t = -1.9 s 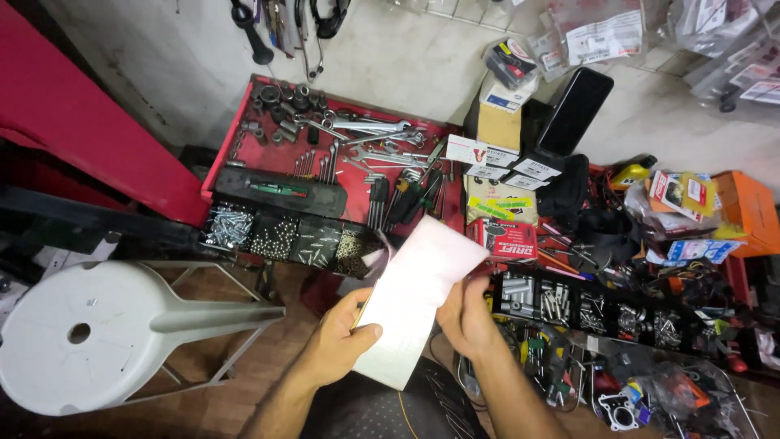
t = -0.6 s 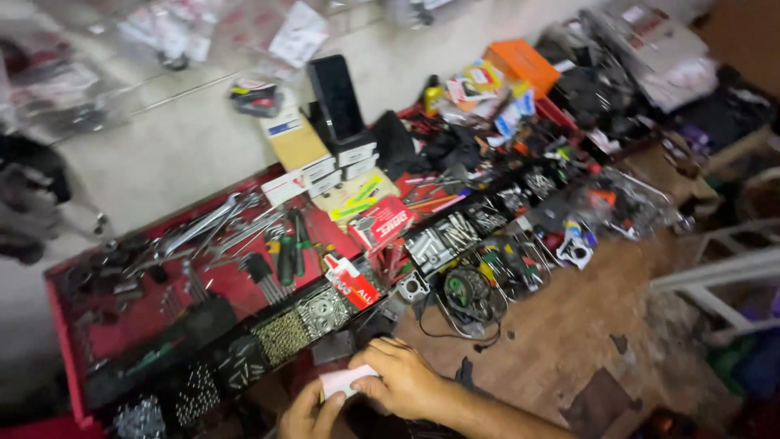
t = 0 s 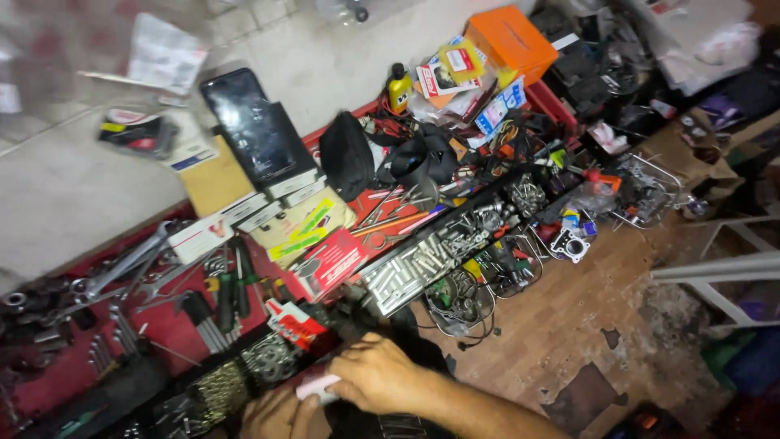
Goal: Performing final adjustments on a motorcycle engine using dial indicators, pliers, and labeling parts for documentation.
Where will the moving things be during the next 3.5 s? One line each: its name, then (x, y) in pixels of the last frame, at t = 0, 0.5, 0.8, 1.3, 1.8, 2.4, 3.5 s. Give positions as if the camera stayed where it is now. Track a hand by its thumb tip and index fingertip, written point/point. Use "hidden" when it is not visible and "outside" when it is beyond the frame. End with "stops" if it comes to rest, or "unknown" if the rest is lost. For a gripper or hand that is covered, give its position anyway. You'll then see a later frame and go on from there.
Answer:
small pink and white notepad: (318, 389) (360, 313) (342, 337) (350, 314) (359, 291) (373, 263) (373, 282)
left hand: (316, 404)/(306, 386) (352, 329)/(351, 323) (331, 335)/(315, 322) unknown
right hand: (329, 388)/(335, 376) (381, 288)/(373, 275) (375, 144)/(371, 138) (332, 112)/(338, 118) (357, 127)/(349, 123) (389, 168)/(391, 170) (362, 189)/(331, 159)

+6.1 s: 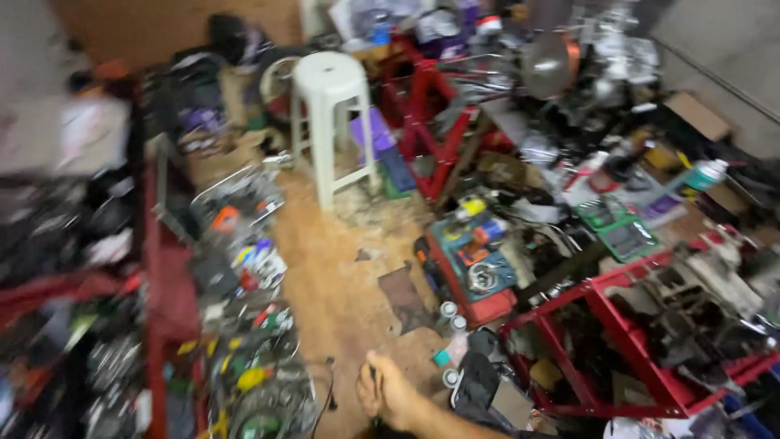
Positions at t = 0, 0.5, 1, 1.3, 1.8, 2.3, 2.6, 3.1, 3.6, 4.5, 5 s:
small pink and white notepad: hidden hidden (428, 218) (422, 154) (459, 116) (491, 121) (505, 134) (509, 138) (509, 135) (494, 101) (481, 93)
black pen: (374, 382) (458, 261) hidden hidden hidden (512, 123) (522, 127) (514, 133) (513, 134) (516, 105) (502, 97)
right hand: (370, 354)/(372, 387) (456, 245)/(454, 266) (457, 208)/(457, 219) (446, 146)/(444, 150) (477, 115)/(476, 116) (507, 116)/(508, 124) (521, 122)/(526, 130) (513, 136)/(514, 138) (512, 133)/(511, 140) (510, 104)/(510, 104) (493, 93)/(496, 95)

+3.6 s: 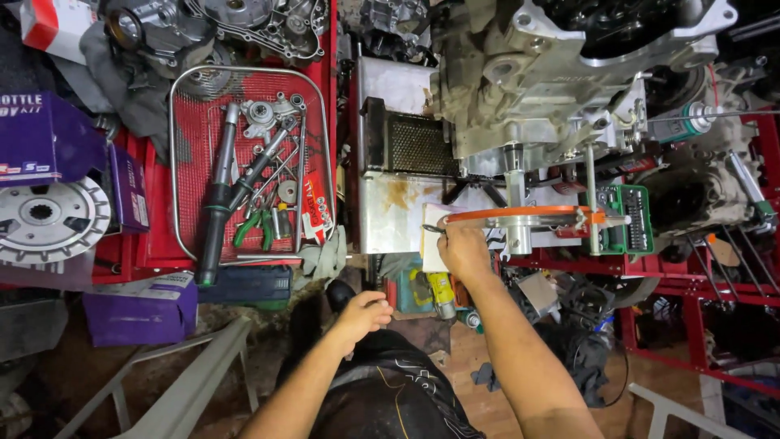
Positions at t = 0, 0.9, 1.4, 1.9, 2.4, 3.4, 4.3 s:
small pink and white notepad: (436, 239) (422, 275) (419, 312) (402, 335) (463, 260) (447, 239) (440, 247)
black pen: (435, 229) (465, 257) (458, 290) (444, 293) (476, 294) (451, 239) (485, 271)
left hand: (388, 302)/(384, 296) (407, 309)/(390, 263) (422, 317)/(410, 268) (422, 316)/(429, 319) (418, 243)/(414, 244) (441, 263)/(430, 255) (422, 276)/(429, 259)
right hand: (440, 237)/(447, 244) (451, 260)/(449, 257) (436, 294)/(430, 280) (425, 302)/(420, 277) (461, 282)/(472, 284) (450, 245)/(455, 225) (478, 247)/(463, 240)

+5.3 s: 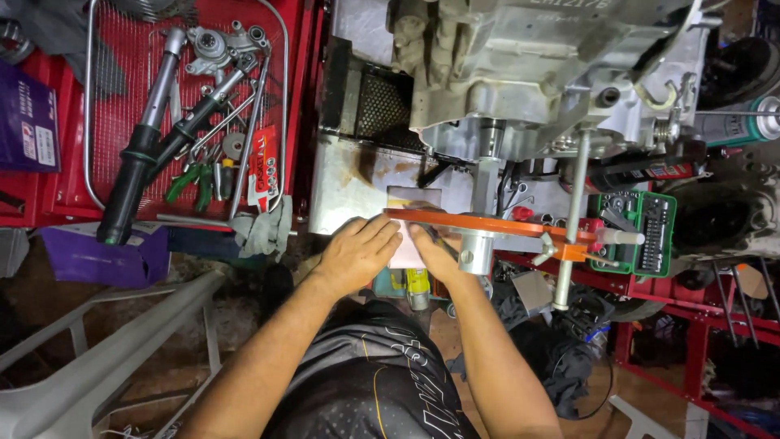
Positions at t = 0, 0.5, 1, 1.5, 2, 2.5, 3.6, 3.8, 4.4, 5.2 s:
black pen: (444, 243) (440, 240) (446, 238) (449, 238) (450, 239) (450, 235) (432, 244) (432, 245) (434, 257) (445, 252)
right hand: (397, 219)/(412, 216) (400, 217)/(404, 227) (409, 217)/(414, 218) (413, 219)/(426, 219) (416, 222)/(427, 218) (411, 225)/(426, 225) (403, 233)/(408, 232) (403, 235)/(407, 235) (406, 246)/(410, 243) (430, 253)/(435, 246)

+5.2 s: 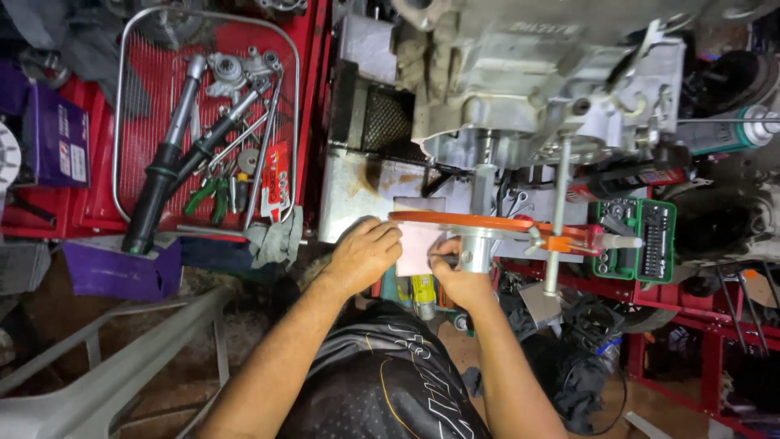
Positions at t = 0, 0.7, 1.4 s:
black pen: (448, 259) (459, 253) (469, 247)
left hand: (401, 246)/(396, 249) (397, 253)/(403, 245) (404, 264)/(402, 268)
right hand: (434, 259)/(439, 253) (455, 252)/(465, 255) (450, 252)/(445, 274)

